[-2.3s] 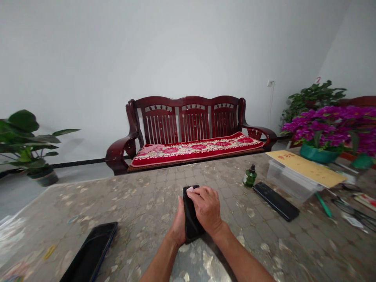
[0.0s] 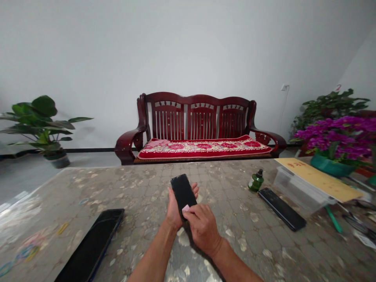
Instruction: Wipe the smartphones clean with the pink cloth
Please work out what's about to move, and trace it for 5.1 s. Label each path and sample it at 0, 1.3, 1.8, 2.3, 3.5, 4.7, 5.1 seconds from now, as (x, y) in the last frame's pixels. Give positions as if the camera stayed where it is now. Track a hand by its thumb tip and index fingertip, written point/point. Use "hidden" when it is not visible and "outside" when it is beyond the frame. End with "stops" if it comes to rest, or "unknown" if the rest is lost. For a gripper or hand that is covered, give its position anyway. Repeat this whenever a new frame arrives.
black smartphone: (184, 197) (199, 210) (191, 203) (184, 197) (196, 199) (279, 203) (278, 203)
pink cloth: (186, 209) (203, 185) (189, 204) (191, 208) (207, 227) stops
left hand: (171, 187)/(191, 183) (190, 194)/(206, 193) (181, 189)/(204, 192) (172, 186)/(193, 184) (172, 181)/(182, 175) (187, 196)/(188, 191) (186, 195)/(188, 191)
right hand: (190, 215)/(184, 214) (205, 191)/(199, 188) (194, 209)/(185, 207) (197, 214)/(189, 214) (196, 216)/(200, 188) (283, 213)/(278, 192) (280, 214)/(276, 193)

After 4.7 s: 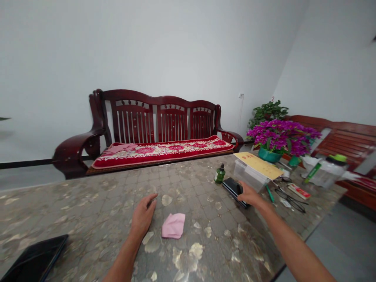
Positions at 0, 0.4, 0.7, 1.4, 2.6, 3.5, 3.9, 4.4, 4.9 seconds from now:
pink cloth: (174, 226) (174, 226) (174, 226) (174, 226) (173, 216) (174, 212) (176, 209) (183, 203) (186, 198)
black smartphone: (34, 261) (34, 261) (34, 261) (34, 261) (34, 261) outside (39, 280) (149, 222) (155, 217)
right hand: (240, 198)/(236, 181) (238, 198)/(235, 182) (234, 196)/(236, 182) (234, 194)/(238, 182) (172, 216)/(175, 213) (173, 209)/(172, 208) (175, 205)/(174, 203) (181, 198)/(180, 196) (184, 195)/(183, 191)

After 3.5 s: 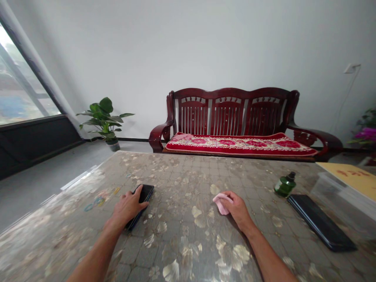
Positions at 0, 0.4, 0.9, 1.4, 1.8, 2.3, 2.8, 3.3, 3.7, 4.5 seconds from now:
pink cloth: (222, 203) (223, 200) (230, 197) (233, 194) (235, 193) (231, 191) (220, 196) (216, 191) (214, 191) (212, 192)
black smartphone: (139, 205) (145, 204) (198, 200) (202, 198) (207, 201) (213, 206) stops
left hand: (146, 201)/(142, 188) (163, 199)/(159, 183) (204, 201)/(201, 184) (209, 195)/(203, 183) (216, 198)/(206, 185) (209, 232)/(214, 210) (206, 225)/(214, 214) (208, 227)/(215, 215) (213, 230)/(217, 218) (213, 232)/(216, 215)
right hand: (220, 199)/(220, 198) (223, 196)/(222, 194) (230, 192)/(228, 190) (233, 191)/(232, 187) (236, 189)/(234, 185) (230, 192)/(228, 190) (223, 201)/(216, 201) (218, 194)/(213, 197) (216, 192)/(211, 194) (214, 194)/(209, 196)

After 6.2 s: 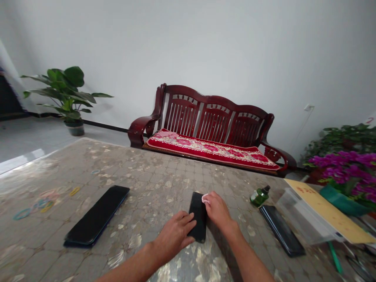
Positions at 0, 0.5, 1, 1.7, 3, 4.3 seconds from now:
pink cloth: (205, 199) (203, 201) (201, 204) (197, 201) (198, 207) (203, 200)
right hand: (207, 201)/(202, 202) (206, 203)/(201, 205) (204, 203)/(199, 204) (200, 202)/(195, 203) (200, 207)/(195, 207) (206, 203)/(202, 202)

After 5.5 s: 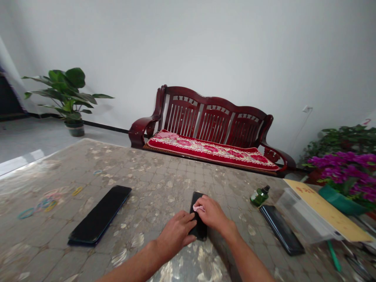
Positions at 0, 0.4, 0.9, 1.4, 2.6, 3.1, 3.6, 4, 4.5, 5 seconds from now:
pink cloth: (198, 208) (202, 210) (203, 209) (200, 209) (201, 202) (202, 203) (205, 205) (205, 204) (202, 205) (200, 201)
right hand: (199, 208)/(195, 208) (204, 210)/(199, 209) (205, 210)/(201, 209) (201, 210)/(197, 210) (204, 203)/(199, 204) (205, 205)/(200, 205) (207, 206)/(202, 206) (207, 206)/(202, 207) (204, 207)/(200, 207) (202, 204)/(197, 204)

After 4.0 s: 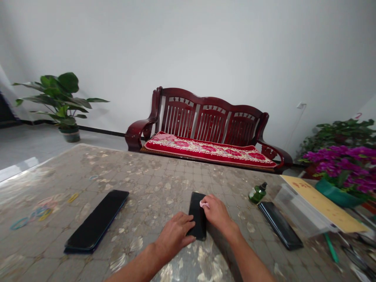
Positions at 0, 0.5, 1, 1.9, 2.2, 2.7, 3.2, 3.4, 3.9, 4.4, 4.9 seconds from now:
pink cloth: (204, 204) (201, 205) (199, 202) (197, 210) (200, 205) (201, 204) (198, 211) (198, 211) (197, 212) (196, 210) (200, 207)
left hand: (193, 238)/(196, 227) (193, 238)/(196, 228) (193, 239)/(195, 228) (192, 240)/(196, 228) (192, 240)/(195, 227) (193, 238)/(196, 227) (193, 235)/(196, 228) (190, 224)/(195, 221) (184, 205)/(198, 197) (193, 211)/(204, 204) (180, 219)/(186, 202)
right hand: (206, 206)/(202, 207) (204, 207)/(199, 208) (201, 204)/(197, 205) (199, 210)/(194, 211) (202, 206)/(197, 207) (203, 205)/(198, 206) (202, 212)/(196, 213) (202, 213)/(196, 213) (201, 214)/(196, 213) (201, 214)/(196, 213) (203, 212)/(198, 211)

